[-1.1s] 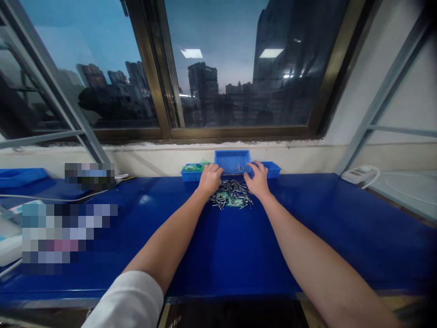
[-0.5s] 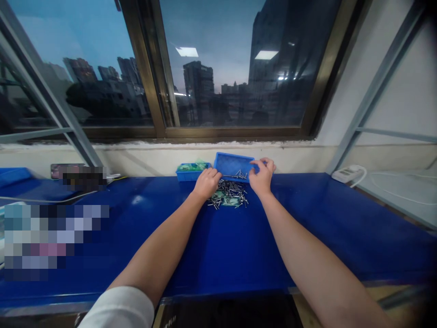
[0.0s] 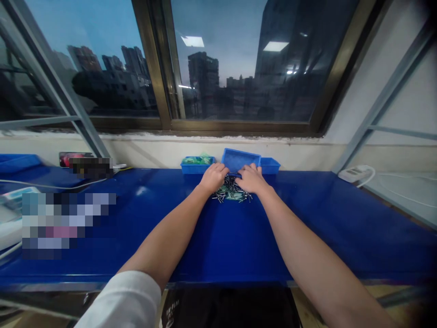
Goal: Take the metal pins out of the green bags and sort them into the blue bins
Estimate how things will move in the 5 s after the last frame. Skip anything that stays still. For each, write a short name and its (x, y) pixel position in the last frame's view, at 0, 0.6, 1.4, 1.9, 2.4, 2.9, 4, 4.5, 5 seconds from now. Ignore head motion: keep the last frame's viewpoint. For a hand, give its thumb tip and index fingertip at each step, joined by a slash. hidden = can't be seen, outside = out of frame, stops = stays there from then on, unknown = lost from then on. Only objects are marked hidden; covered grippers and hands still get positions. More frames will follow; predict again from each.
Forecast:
blue plastic bin: (241, 161) (236, 162) (230, 161) (231, 165) stops
left hand: (222, 174)/(227, 174) (218, 172)/(223, 172) (219, 167)/(222, 166) (210, 165)/(209, 158) (204, 177)/(200, 163) (211, 174)/(210, 166) (229, 179)/(230, 179) (222, 174)/(224, 169) (220, 176)/(221, 173)
right hand: (236, 178)/(238, 175) (242, 177)/(240, 174) (259, 162)/(261, 163) (257, 167)/(259, 157) (253, 177)/(256, 164) (247, 177)/(246, 176) (234, 177)/(233, 177) (244, 173)/(239, 170) (251, 174)/(254, 161)

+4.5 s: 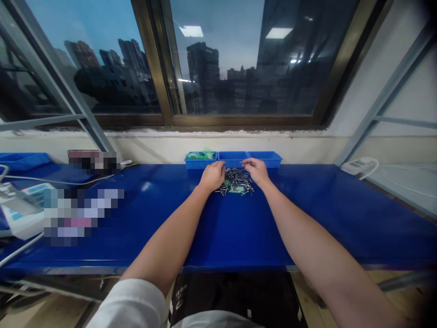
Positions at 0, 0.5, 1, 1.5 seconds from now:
left hand: (225, 168)/(226, 164) (222, 171)/(224, 167) (223, 172)/(224, 170) (224, 175)/(224, 173)
right hand: (246, 167)/(242, 164) (253, 168)/(256, 155) (255, 168)/(255, 158) unknown

